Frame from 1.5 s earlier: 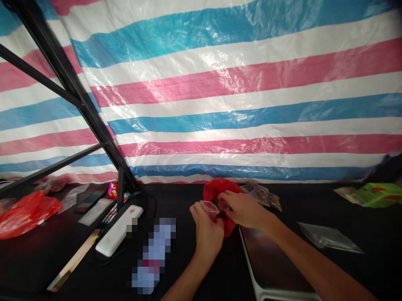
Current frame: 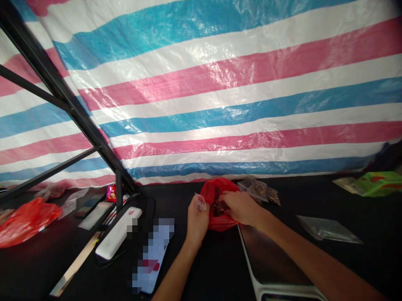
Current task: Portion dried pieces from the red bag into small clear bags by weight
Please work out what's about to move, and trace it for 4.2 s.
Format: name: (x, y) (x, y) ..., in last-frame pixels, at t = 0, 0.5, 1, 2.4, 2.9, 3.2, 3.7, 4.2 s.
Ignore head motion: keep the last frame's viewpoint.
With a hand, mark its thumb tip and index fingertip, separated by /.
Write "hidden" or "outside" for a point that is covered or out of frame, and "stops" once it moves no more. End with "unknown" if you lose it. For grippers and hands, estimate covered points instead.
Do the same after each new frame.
small clear zip bag: (200, 203) (198, 203) (205, 203) (209, 207) (208, 206) (203, 202) (205, 206) (195, 201)
small clear plastic scoop cup: (223, 205) (220, 207) (219, 197) (213, 203) (210, 203) (210, 198) (222, 196) hidden
left hand: (209, 201)/(208, 201) (211, 199)/(208, 199) (203, 204)/(204, 195) (215, 207)/(213, 200) (208, 209)/(210, 201) (204, 201)/(202, 194) (211, 215)/(206, 205) (200, 206)/(193, 197)
right hand: (229, 210)/(222, 206) (224, 214)/(221, 212) (223, 200)/(214, 196) (215, 206)/(204, 202) (209, 209)/(200, 202) (219, 198)/(201, 193) (228, 196)/(218, 196) unknown

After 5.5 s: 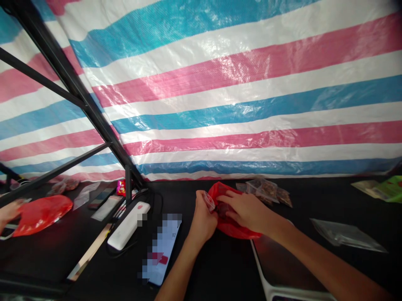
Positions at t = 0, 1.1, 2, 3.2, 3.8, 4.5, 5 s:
small clear zip bag: (208, 201) (207, 201) (205, 199) (208, 199) (215, 204) (206, 200) (204, 199)
small clear plastic scoop cup: hidden (231, 205) (231, 205) (223, 194) (220, 195) (231, 209) (232, 208)
left hand: (215, 212)/(209, 197) (218, 204)/(214, 197) (219, 203)/(217, 197) (213, 197)/(213, 195) (222, 200)/(219, 203) (212, 206)/(207, 200) (212, 199)/(205, 198)
right hand: (228, 211)/(216, 199) (241, 206)/(233, 207) (235, 210)/(230, 206) (230, 198)/(222, 194) (229, 194)/(212, 190) (237, 212)/(226, 212) (239, 211)/(229, 205)

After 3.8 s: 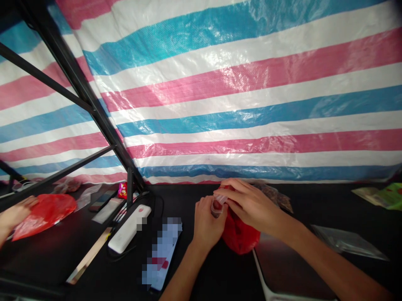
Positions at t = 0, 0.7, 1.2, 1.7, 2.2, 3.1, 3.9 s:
red plastic bag: (239, 224) (234, 213) (234, 213) (236, 213) (232, 210) (237, 215) (237, 215)
small clear zip bag: (217, 208) (208, 204) (206, 203) (209, 206) (203, 203) (215, 204) (211, 207)
small clear plastic scoop cup: (221, 199) (232, 214) (233, 212) (231, 214) (229, 212) (229, 197) hidden
left hand: (223, 205)/(220, 208) (213, 211)/(209, 204) (213, 203)/(206, 202) (219, 209)/(212, 203) (217, 205)/(212, 202) (223, 205)/(219, 206) (220, 206)/(213, 208)
right hand: (231, 198)/(214, 194) (238, 217)/(227, 216) (241, 216)/(230, 210) (238, 217)/(229, 211) (234, 218)/(226, 213) (234, 201)/(226, 198) unknown

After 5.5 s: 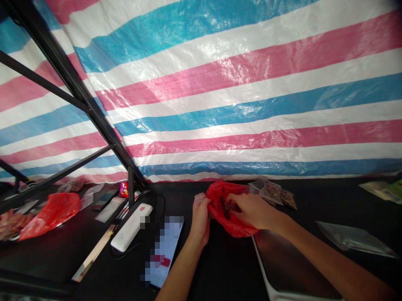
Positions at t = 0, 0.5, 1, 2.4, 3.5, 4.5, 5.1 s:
red plastic bag: (231, 209) (229, 209) (237, 213) (235, 212) (231, 206) (232, 208) (237, 215)
small clear zip bag: (200, 199) (199, 199) (214, 203) (211, 205) (203, 200) (204, 199) (210, 201)
small clear plastic scoop cup: (231, 205) (231, 204) (227, 195) (237, 211) (233, 205) (232, 205) (233, 199)
left hand: (212, 200)/(207, 199) (209, 199)/(204, 197) (222, 203)/(219, 203) (219, 211)/(214, 204) (214, 201)/(210, 197) (215, 205)/(212, 205) (220, 202)/(215, 201)
right hand: (234, 210)/(229, 207) (236, 208)/(231, 203) (230, 198)/(229, 198) (245, 217)/(236, 211) (239, 210)/(229, 205) (237, 210)/(231, 205) (238, 200)/(233, 200)

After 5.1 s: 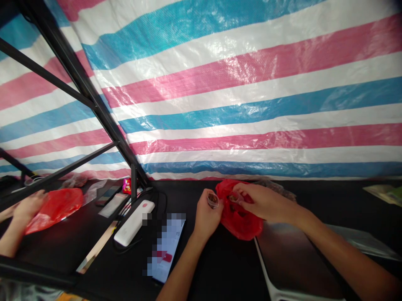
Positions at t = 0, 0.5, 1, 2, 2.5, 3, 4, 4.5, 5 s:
small clear zip bag: (212, 200) (221, 205) (217, 204) (212, 203) stops
small clear plastic scoop cup: (236, 198) (225, 200) (237, 205) (238, 202) (236, 203) (235, 208) stops
left hand: (222, 201)/(217, 200) (232, 206)/(226, 202) (226, 203)/(221, 203) (223, 202)/(219, 202) (221, 211)/(220, 201) (225, 206)/(219, 197) (221, 207)/(214, 196) (222, 206)/(218, 196) (223, 208)/(220, 199)
right hand: (241, 199)/(236, 200) (233, 202)/(218, 198) (240, 205)/(234, 205) (244, 205)/(235, 200) (242, 204)/(234, 199) (242, 211)/(231, 207) (235, 210)/(231, 205) stops

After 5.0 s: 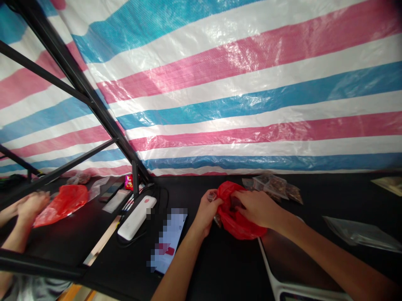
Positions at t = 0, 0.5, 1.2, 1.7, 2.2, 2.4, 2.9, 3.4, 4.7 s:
small clear zip bag: (212, 196) (210, 197) (211, 198) (207, 195) (220, 199) (221, 202) (218, 198) (215, 200) (225, 201)
small clear plastic scoop cup: (236, 203) (236, 203) (236, 201) (236, 200) (229, 194) (223, 198) (230, 184) hidden hidden
left hand: (224, 202)/(221, 193) (221, 198)/(218, 192) (222, 201)/(220, 194) (219, 196)/(213, 190) (225, 201)/(223, 194) (232, 202)/(225, 191) (229, 196)/(221, 186) (224, 196)/(215, 184) (225, 211)/(229, 196)
right hand: (238, 206)/(234, 200) (241, 205)/(234, 201) (241, 206)/(234, 202) (240, 203)/(236, 200) (234, 198)/(225, 194) (232, 198)/(215, 195) (235, 188)/(225, 179) (239, 199)/(233, 201) unknown

